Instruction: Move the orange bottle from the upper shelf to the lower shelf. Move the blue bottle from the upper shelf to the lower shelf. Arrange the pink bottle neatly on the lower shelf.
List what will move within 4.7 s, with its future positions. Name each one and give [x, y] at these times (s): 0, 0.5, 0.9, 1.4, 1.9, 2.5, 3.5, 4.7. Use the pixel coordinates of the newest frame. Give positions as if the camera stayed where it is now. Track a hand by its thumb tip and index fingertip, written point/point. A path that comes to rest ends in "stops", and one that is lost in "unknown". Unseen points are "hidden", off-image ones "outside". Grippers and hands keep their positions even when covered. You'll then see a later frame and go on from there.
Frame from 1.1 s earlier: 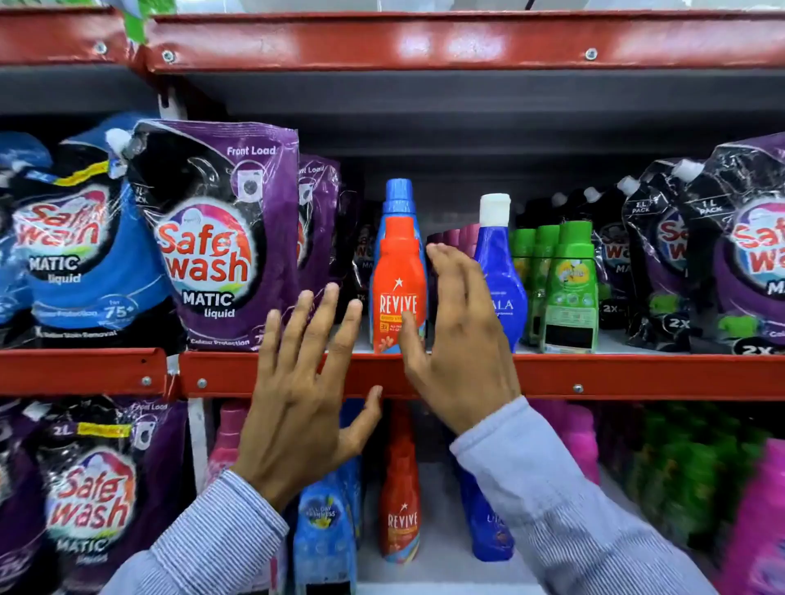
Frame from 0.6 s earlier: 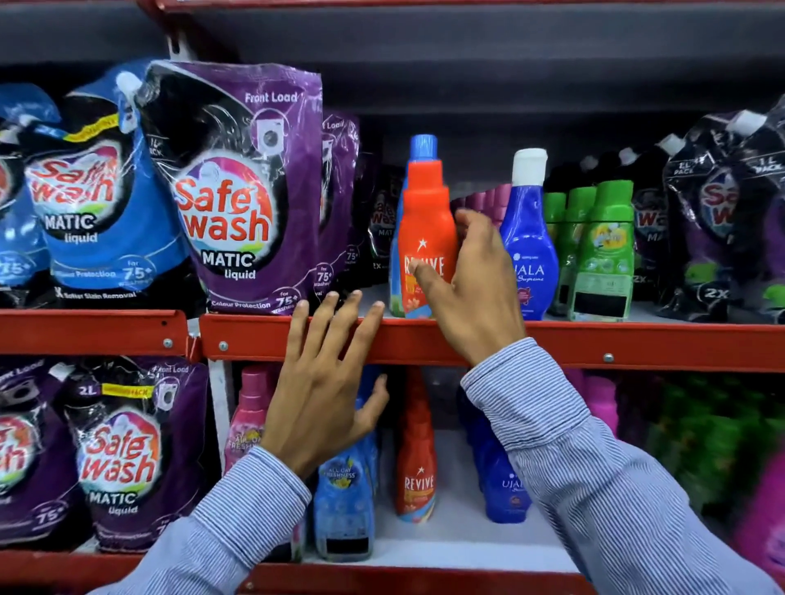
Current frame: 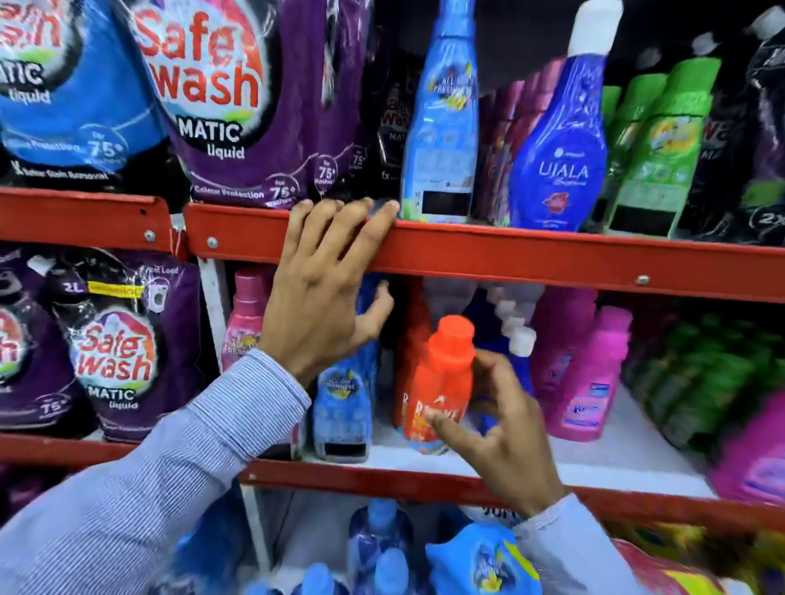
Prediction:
orange Revive bottle: [440, 386] [419, 416] [432, 420] stops
dark blue Ujala bottle with white cap: [564, 141] [564, 141] [564, 141] [566, 138] [702, 75] [545, 400] [536, 422] [536, 422]
pink Vanish bottle: [758, 456] [758, 456] [758, 456] [758, 456] [758, 456] [758, 456] [758, 456] [633, 413]
left hand: [382, 281]/[381, 200] [384, 283]/[381, 199] [425, 274]/[407, 175] [477, 293]/[462, 204] [476, 290]/[466, 205] [481, 284]/[458, 208] [592, 526]/[587, 458] [565, 541]/[554, 495]
right hand: [428, 416]/[455, 362] [417, 436]/[432, 392] [522, 338]/[544, 320] [504, 192]/[610, 132] [607, 147]/[762, 62] [503, 431]/[565, 392] [645, 459]/[723, 449] [584, 445]/[648, 432]

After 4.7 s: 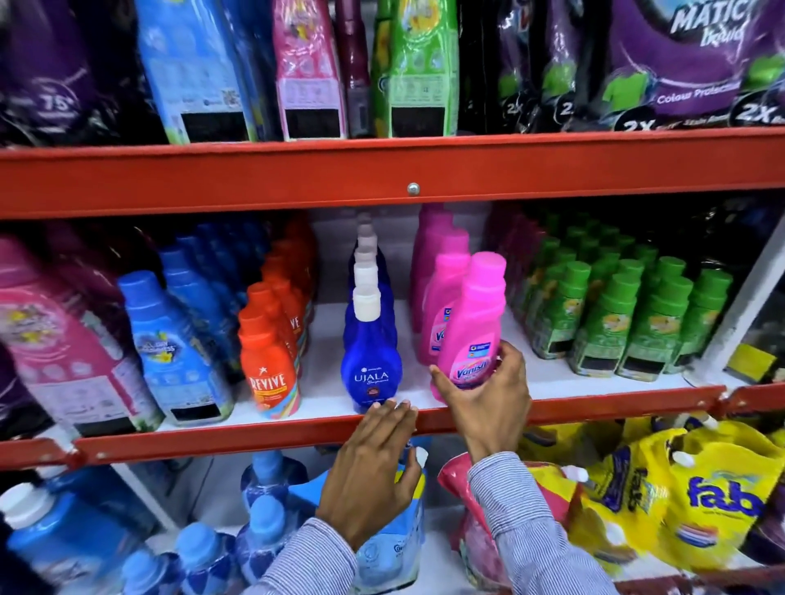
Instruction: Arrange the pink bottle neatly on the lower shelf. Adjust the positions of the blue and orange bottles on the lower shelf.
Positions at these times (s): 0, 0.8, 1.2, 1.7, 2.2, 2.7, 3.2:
orange Revive bottle: [269, 371] [269, 371] [269, 371] [269, 371] [259, 365] [260, 367] [250, 373]
left hand: [413, 460]/[412, 419] [361, 397]/[337, 361] [355, 382]/[343, 352] [354, 384]/[343, 349] [270, 394]/[235, 361] [274, 393]/[242, 361] [382, 400]/[387, 378]
right hand: [432, 369]/[494, 347] [398, 383]/[406, 356] [395, 383]/[398, 362] [397, 381]/[403, 356] [290, 394]/[281, 362] [287, 394]/[287, 366] [463, 388]/[457, 376]

